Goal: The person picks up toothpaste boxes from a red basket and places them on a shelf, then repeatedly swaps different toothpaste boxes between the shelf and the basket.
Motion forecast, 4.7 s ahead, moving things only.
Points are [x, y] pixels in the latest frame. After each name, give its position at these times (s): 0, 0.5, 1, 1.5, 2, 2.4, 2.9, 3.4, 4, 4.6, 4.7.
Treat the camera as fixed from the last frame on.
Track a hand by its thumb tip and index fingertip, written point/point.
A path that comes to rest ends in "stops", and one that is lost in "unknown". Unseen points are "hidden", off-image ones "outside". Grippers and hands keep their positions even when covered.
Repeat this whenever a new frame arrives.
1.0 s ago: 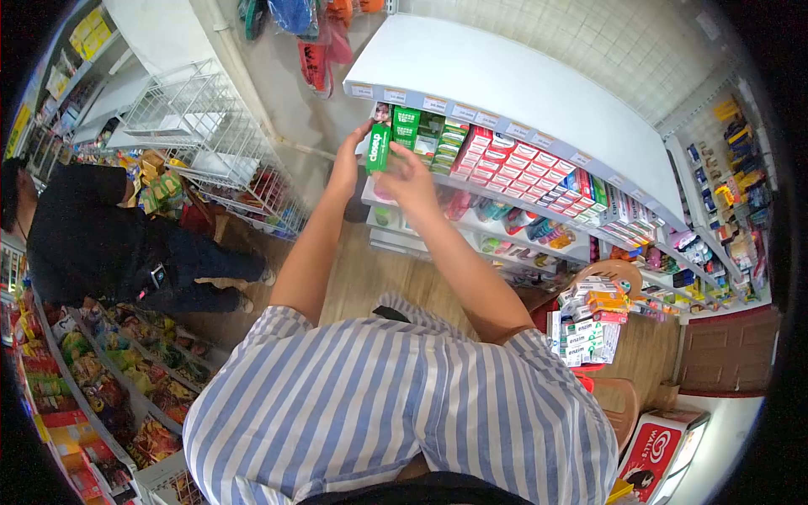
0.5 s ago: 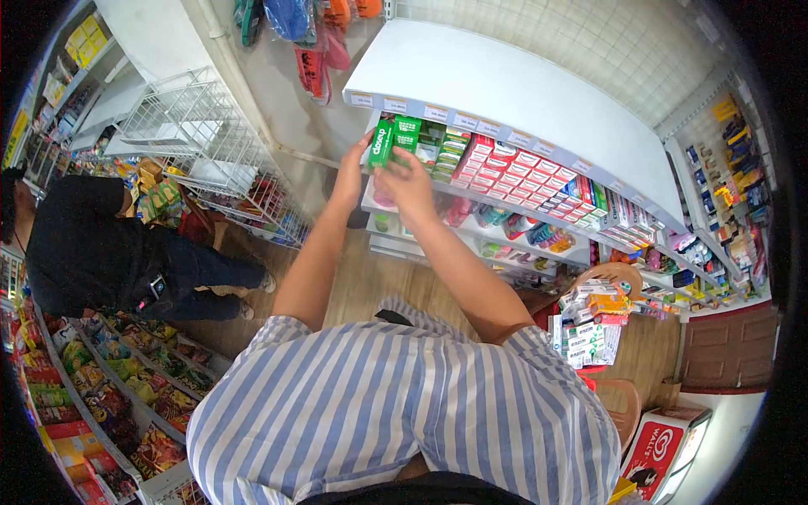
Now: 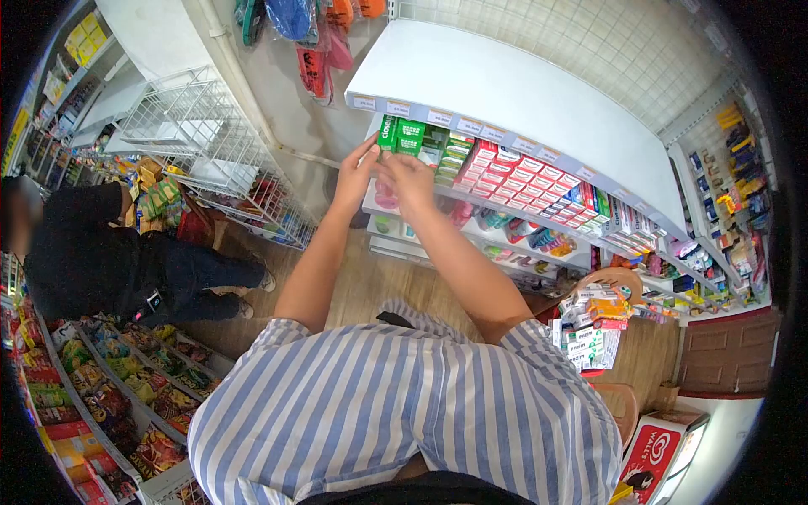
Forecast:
left hand: [376, 145]/[379, 132] [380, 141]/[380, 128] [384, 139]/[381, 120] [386, 138]/[384, 120] [387, 140]/[384, 121] [386, 182]/[382, 168] [450, 325]/[453, 324] [503, 373]/[502, 365] [564, 409]/[556, 406] [554, 388]/[544, 388] [547, 386]/[538, 387]
right hand: [387, 152]/[389, 154] [409, 157]/[418, 152] [419, 139]/[425, 130] [418, 138]/[427, 129] [417, 141]/[428, 129] [409, 180]/[429, 157] [454, 306]/[449, 306] [517, 391]/[514, 389] [565, 419]/[564, 415] [543, 389]/[548, 385] [554, 389]/[559, 385]

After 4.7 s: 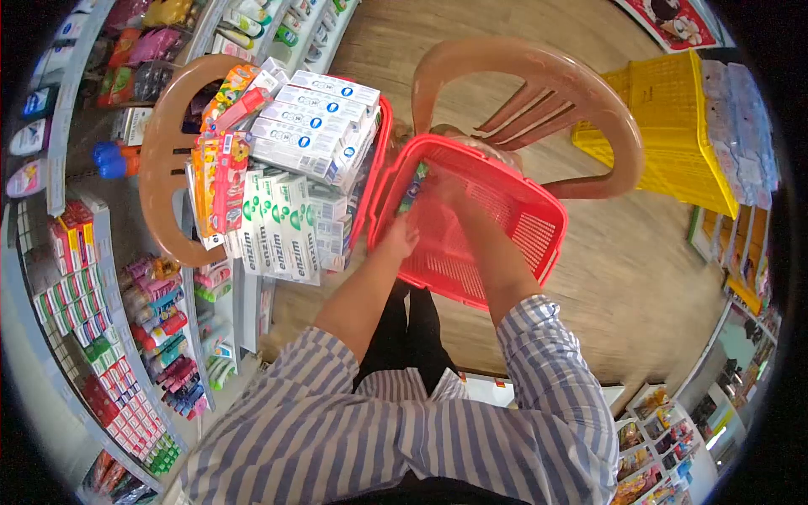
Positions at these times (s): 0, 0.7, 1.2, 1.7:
green Closeup toothpaste box: [413, 187] [433, 203] [449, 249] [269, 376]
left hand: [404, 206]/[407, 214] [415, 203]/[419, 202] [436, 276]/[414, 259] [293, 418]/[253, 360]
right hand: [421, 183]/[421, 162] [444, 185]/[452, 178] [470, 217]/[481, 211] [238, 344]/[236, 322]

